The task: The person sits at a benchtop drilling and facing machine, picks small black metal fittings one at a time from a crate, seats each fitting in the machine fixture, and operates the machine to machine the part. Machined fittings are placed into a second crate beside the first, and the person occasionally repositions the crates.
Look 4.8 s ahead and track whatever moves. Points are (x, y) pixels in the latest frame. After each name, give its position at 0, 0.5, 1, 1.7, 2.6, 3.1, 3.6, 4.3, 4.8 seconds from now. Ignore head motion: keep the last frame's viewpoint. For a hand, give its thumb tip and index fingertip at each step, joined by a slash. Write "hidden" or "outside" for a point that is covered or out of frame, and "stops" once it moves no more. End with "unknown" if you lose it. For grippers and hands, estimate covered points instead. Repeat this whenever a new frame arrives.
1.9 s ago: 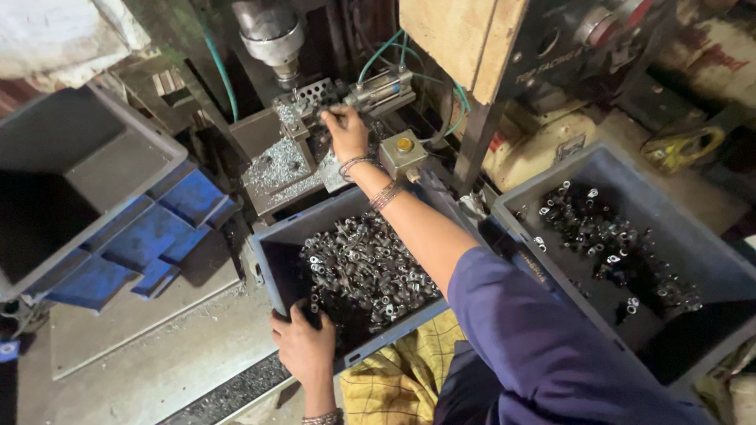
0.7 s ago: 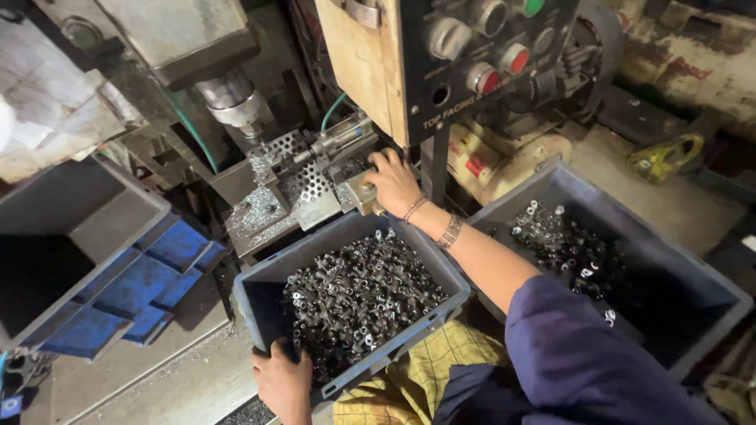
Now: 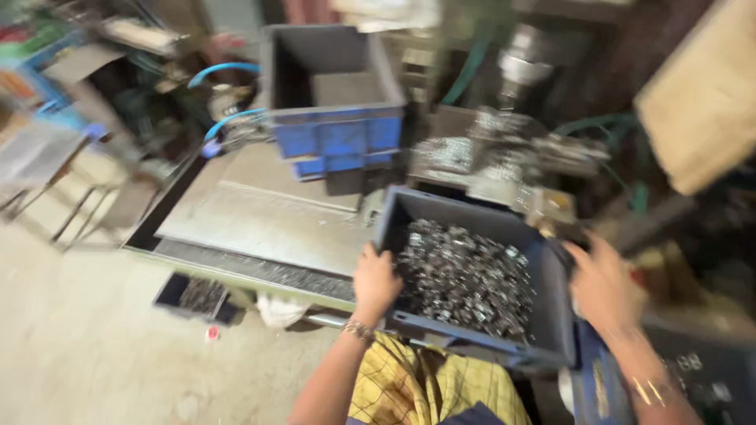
small black metal fitting: hidden hidden hidden hidden outside outside (569, 369) (486, 306) (475, 311)
left hand: (393, 276)/(386, 263) (399, 274)/(391, 260) (397, 275)/(387, 257) (379, 277)/(370, 260) (376, 278)/(369, 259) (380, 280)/(373, 262) (381, 279)/(374, 261) (373, 278)/(365, 259) (370, 279)/(363, 260)

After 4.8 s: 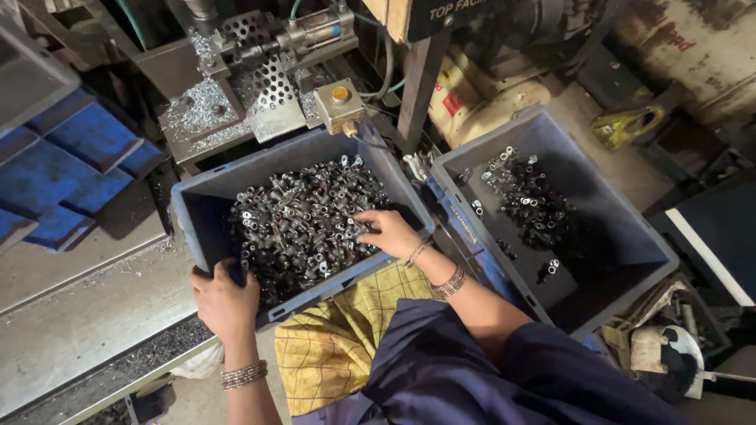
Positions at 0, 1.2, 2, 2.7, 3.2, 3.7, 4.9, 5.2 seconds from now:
small black metal fitting: (240, 54) (240, 74) (267, 101) hidden hidden hidden hidden hidden
small black metal fitting: (359, 224) (251, 95) (280, 81) (247, 55) stops
small black metal fitting: hidden hidden hidden hidden hidden hidden (511, 200) (498, 189)
left hand: (249, 274)/(228, 263) (227, 257)/(196, 256) (234, 254)/(206, 251) (235, 256)/(210, 253) (229, 254)/(205, 251) (219, 255)/(195, 255) (194, 245)/(168, 248) (192, 249)/(167, 253)
right hand: (360, 239)/(355, 217) (230, 43)/(234, 65) (267, 84)/(272, 57) (246, 47)/(246, 55) (353, 118)/(343, 97) (349, 126)/(332, 100) (507, 209)/(510, 203) (479, 202)/(488, 191)

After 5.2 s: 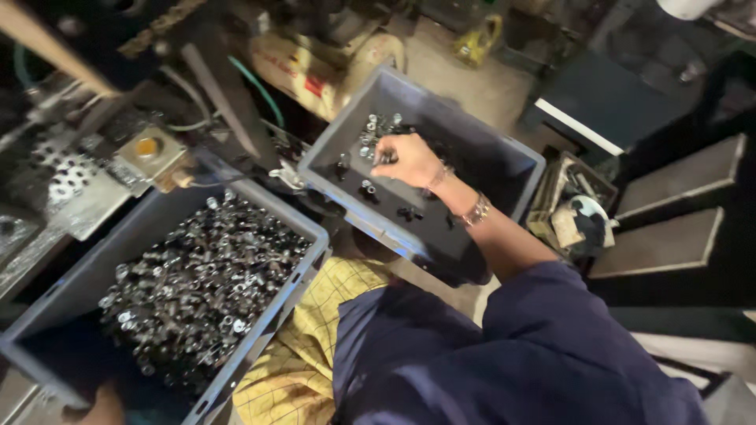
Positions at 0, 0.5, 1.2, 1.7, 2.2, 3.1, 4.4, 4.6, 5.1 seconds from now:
small black metal fitting: outside outside outside outside outside outside (22, 141) (60, 168) (75, 182)
small black metal fitting: (385, 156) (268, 272) (259, 246) (256, 262) (256, 263) (241, 249) (114, 165) (89, 148) (64, 134)
left hand: (104, 367)/(75, 387) (132, 362)/(110, 375) (146, 347)/(127, 363) (143, 349)/(122, 364) (142, 349)/(125, 364) (148, 345)/(134, 359) stops
right hand: (374, 176)/(377, 162) (266, 282)/(257, 268) (265, 250)/(258, 242) (264, 263)/(260, 252) (266, 270)/(261, 259) (233, 238)/(228, 239) (22, 110)/(61, 126) (56, 154)/(100, 156) (38, 132)/(34, 101)

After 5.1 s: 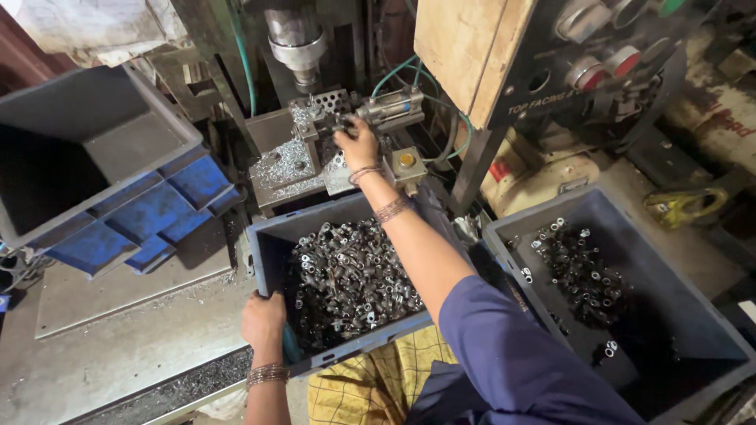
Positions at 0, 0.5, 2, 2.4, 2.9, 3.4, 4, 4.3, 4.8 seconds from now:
small black metal fitting: (346, 128) (330, 124) stops
small black metal fitting: hidden hidden hidden hidden hidden hidden hidden (589, 295) (605, 277)
left hand: (277, 292)/(263, 294) (278, 293)/(265, 294) (287, 278)/(276, 283) (278, 282)/(261, 286) (274, 285)/(258, 288) (277, 284)/(262, 290) (277, 285)/(261, 289) (274, 286)/(259, 291) (273, 287)/(256, 292)
right hand: (330, 120)/(339, 102) (329, 120)/(337, 109) (591, 278)/(586, 240) (564, 306)/(559, 288) (582, 302)/(581, 279) (601, 300)/(594, 281) (586, 308)/(592, 287) (577, 304)/(590, 295) (612, 257)/(602, 264)

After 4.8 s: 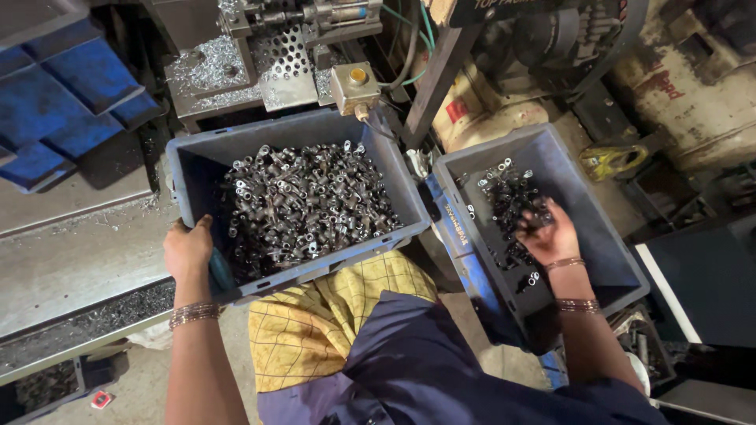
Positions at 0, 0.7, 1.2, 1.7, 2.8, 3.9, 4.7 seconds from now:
small black metal fitting: (269, 18) (269, 18) (269, 18) (269, 18) (269, 18) (298, 135) hidden
small black metal fitting: (539, 218) (351, 233) (359, 229) (363, 214) (317, 127) (306, 128) (289, 40)
small black metal fitting: (530, 227) (359, 243) (293, 232) (190, 228) (186, 238) stops
left hand: (208, 218)/(189, 223) (201, 218)/(175, 212) (294, 233)/(300, 226) (211, 240)/(194, 205) (214, 231)/(199, 242) stops
right hand: (548, 201)/(538, 206) (344, 214)/(326, 216) (350, 204)/(336, 206) (370, 202)/(347, 204) (311, 110)/(306, 111) (297, 141)/(279, 120) (273, 31)/(283, 17)

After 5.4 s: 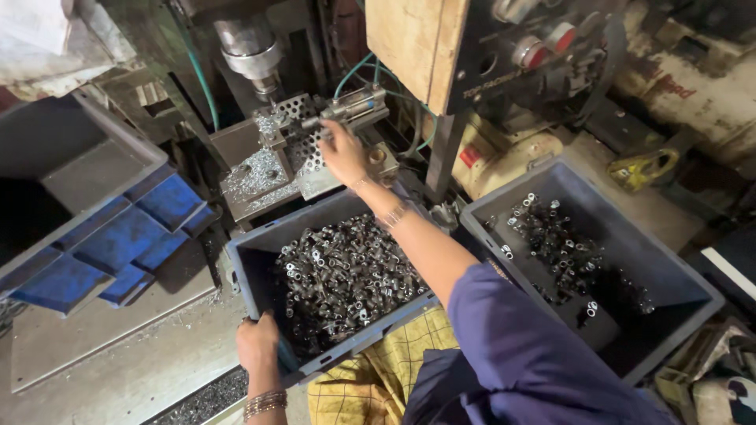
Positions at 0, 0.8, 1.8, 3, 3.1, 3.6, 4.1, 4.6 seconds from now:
small black metal fitting: (246, 320) (227, 319) (363, 315) (379, 287) (382, 287) (390, 270) (389, 272) (377, 284)
left hand: (269, 311)/(257, 322) (258, 301)/(238, 309) (335, 314)/(327, 286) (283, 320)/(238, 311) (287, 318)/(241, 309) (299, 298)/(257, 292) (296, 302)/(253, 296) (282, 317)/(240, 307)
right hand: (318, 136)/(317, 122) (386, 176)/(366, 155) (369, 328)/(360, 300) (378, 294)/(375, 281) (380, 293)/(378, 280) (389, 275)/(385, 260) (387, 279)/(384, 264) (376, 290)/(376, 278)

